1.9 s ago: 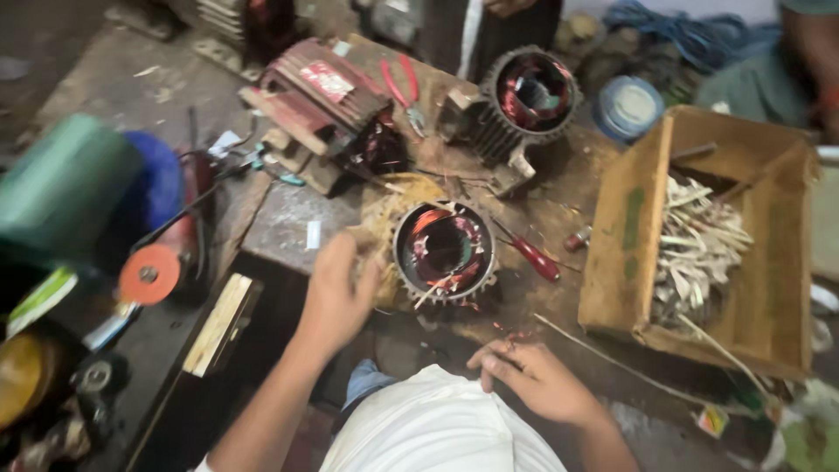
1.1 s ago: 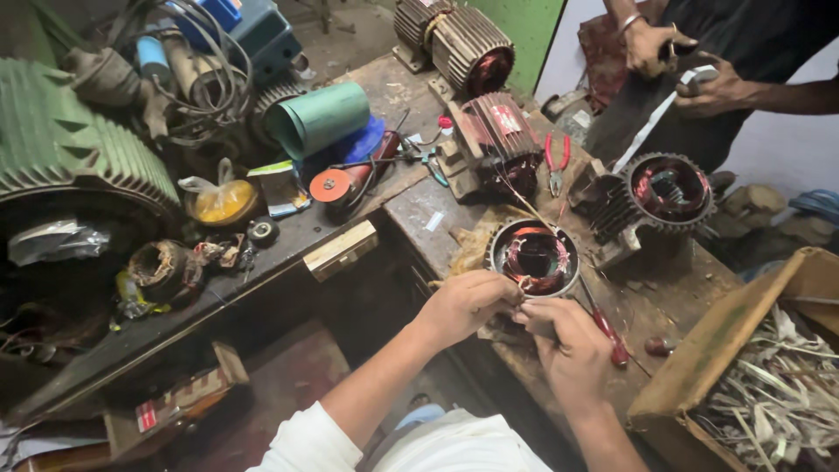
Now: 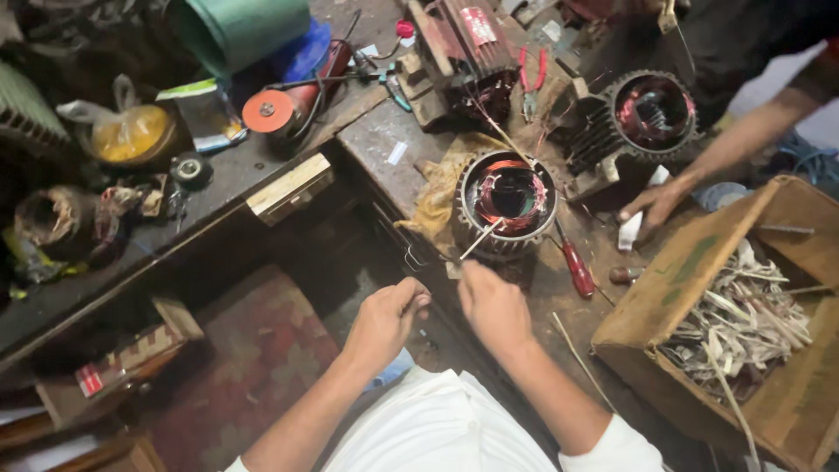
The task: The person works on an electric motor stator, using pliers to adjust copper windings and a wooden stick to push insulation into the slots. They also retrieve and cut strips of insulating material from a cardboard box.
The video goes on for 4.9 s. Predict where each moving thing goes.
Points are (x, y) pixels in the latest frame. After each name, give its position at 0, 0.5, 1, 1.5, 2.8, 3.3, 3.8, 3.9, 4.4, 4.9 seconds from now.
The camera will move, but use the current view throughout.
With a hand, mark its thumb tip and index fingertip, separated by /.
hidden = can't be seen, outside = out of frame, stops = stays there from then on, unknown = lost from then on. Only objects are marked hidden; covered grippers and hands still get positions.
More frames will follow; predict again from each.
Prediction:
flat dark metal scraping blade: hidden hidden hidden hidden hidden (434, 290) (464, 259) (436, 288) (438, 289) (483, 247)
left hand: (424, 299)/(422, 296) (422, 307)/(416, 307) (420, 309)/(425, 291) (431, 316)/(436, 304) (413, 307)/(425, 288) (413, 305)/(422, 294) (419, 297)/(427, 287) (412, 306)/(423, 289) (413, 310)/(423, 294) (412, 299)/(427, 278)
right hand: (457, 282)/(460, 275) (453, 287)/(454, 286) (463, 285)/(469, 284) (454, 303)/(454, 296) (458, 288)/(469, 287) (451, 288)/(454, 280) (464, 281)/(470, 278) (451, 290)/(461, 287) (446, 298)/(455, 292) (473, 278)/(484, 270)

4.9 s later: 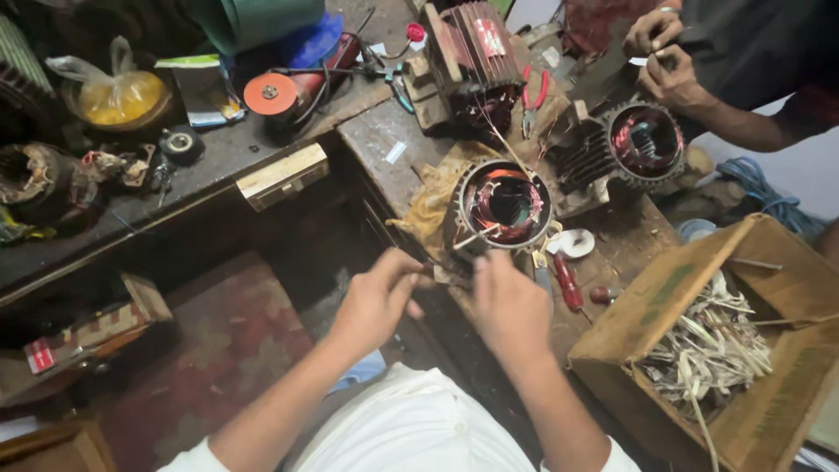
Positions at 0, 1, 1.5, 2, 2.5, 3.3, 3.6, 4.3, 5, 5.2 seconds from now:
flat dark metal scraping blade: (477, 250) hidden hidden (417, 288) hidden hidden hidden hidden hidden hidden
left hand: (403, 294)/(420, 275) (416, 292)/(422, 289) (397, 317)/(409, 294) (417, 310)/(420, 307) (396, 307)/(405, 289) (398, 306)/(409, 289) (407, 303)/(407, 294) (399, 306)/(408, 290) (396, 306)/(407, 289) (400, 308)/(406, 297)
right hand: (464, 279)/(476, 273) (449, 286)/(453, 272) (435, 290)/(444, 289) (428, 300)/(438, 297) (439, 288)/(448, 283) (440, 289)/(450, 288) (431, 294)/(436, 278) (436, 287)/(444, 285) stops

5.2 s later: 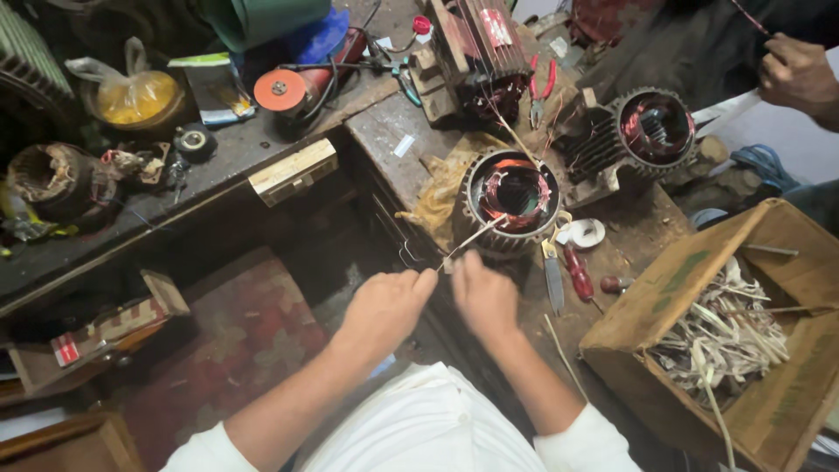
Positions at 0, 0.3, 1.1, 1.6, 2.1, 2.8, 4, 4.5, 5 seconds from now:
flat dark metal scraping blade: hidden (482, 237) (463, 251) (489, 256) (517, 261) hidden hidden hidden (429, 267)
left hand: (413, 299)/(418, 289) (419, 273)/(421, 265) (423, 285)/(431, 277) (408, 301)/(418, 285) (471, 261)/(472, 250) (426, 283)/(434, 274) (399, 297)/(419, 275) (402, 292)/(412, 285) (401, 291)/(419, 273)
right hand: (446, 276)/(455, 278) (469, 266)/(477, 272) (466, 264)/(473, 270) (441, 278)/(449, 267) (515, 283)/(521, 272) (465, 277)/(471, 266) (455, 277)/(463, 275) (447, 285)/(451, 277) (449, 285)/(456, 280)

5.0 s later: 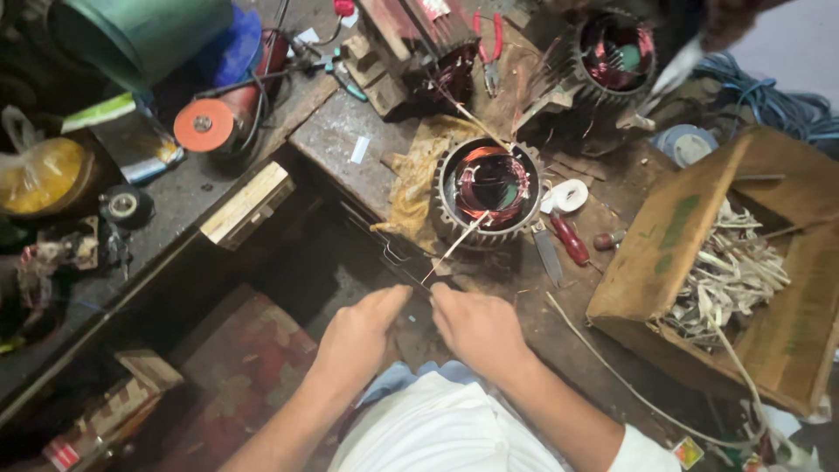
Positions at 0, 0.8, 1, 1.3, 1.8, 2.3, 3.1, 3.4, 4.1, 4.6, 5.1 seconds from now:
left hand: (393, 318)/(407, 293) (407, 306)/(413, 298) (393, 318)/(408, 290) (393, 320)/(399, 303) (410, 303)/(412, 294) (383, 319)/(390, 307) (386, 324)/(396, 304) (413, 306)/(408, 295) (390, 317)/(399, 300) (404, 310)/(407, 301) (404, 315)/(406, 303)
right hand: (441, 297)/(447, 289) (443, 292)/(448, 283) (439, 289)/(445, 286) (439, 294)/(452, 294) (454, 289)/(462, 287) (432, 303)/(440, 296) (430, 307)/(437, 299) (439, 296)/(444, 287) (437, 301)/(443, 294) (450, 281)/(462, 283) (438, 285)/(451, 288)

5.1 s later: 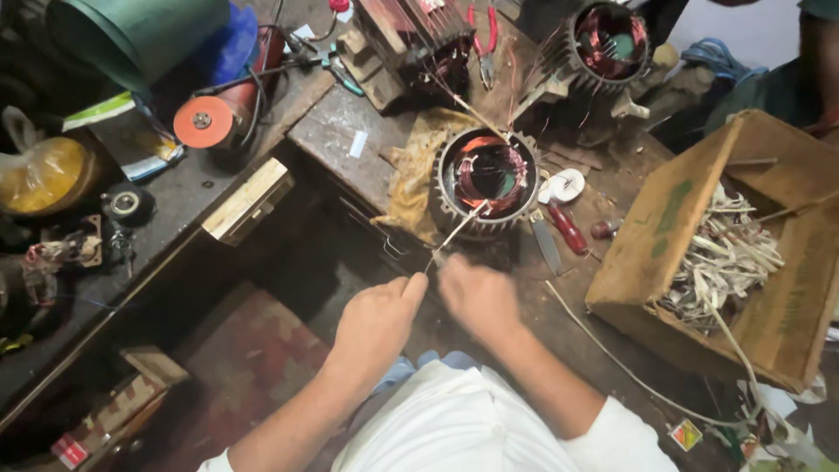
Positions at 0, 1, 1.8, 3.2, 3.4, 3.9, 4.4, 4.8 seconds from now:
round motor stator with copper windings and sleeved leads: (486, 178) (486, 178) (486, 178) (491, 161) (498, 162) (511, 148) stops
flat dark metal scraping blade: hidden hidden (555, 265) (582, 195) stops
left hand: (407, 307)/(409, 296) (398, 316)/(406, 303) (377, 327)/(366, 291) (420, 152)/(433, 135) (428, 171)/(425, 155) (424, 240)/(420, 218) (501, 223)/(509, 208) (495, 223)/(516, 213)
right hand: (440, 278)/(452, 281) (440, 296)/(449, 291) (544, 251)/(539, 242) (551, 139)/(510, 137) (528, 106)/(486, 115) (570, 217)/(574, 209) (513, 262)/(502, 262) (491, 251)/(486, 246)

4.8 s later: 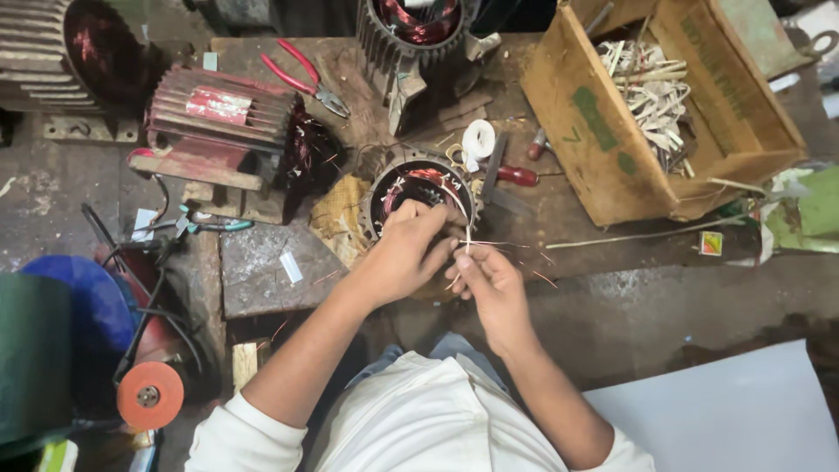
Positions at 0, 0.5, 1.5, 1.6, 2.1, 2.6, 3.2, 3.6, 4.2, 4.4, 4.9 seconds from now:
left hand: (449, 245)/(458, 224) (459, 245)/(476, 227) (465, 244)/(479, 226) (464, 243)/(475, 225) (465, 241)/(477, 226) (464, 242)/(476, 227) (469, 239)/(478, 227) (469, 239)/(478, 228) (472, 237)/(480, 225) (472, 235)/(480, 225) (241, 243)/(241, 250)
right hand: (462, 259)/(453, 255) (469, 271)/(470, 259) (482, 266)/(483, 244) (473, 258)/(478, 236) (483, 266)/(491, 251) (497, 267)/(504, 259) (489, 261)/(495, 253) (501, 265)/(506, 267) (497, 272)/(505, 257) (487, 251)/(495, 247) (557, 286)/(553, 271)

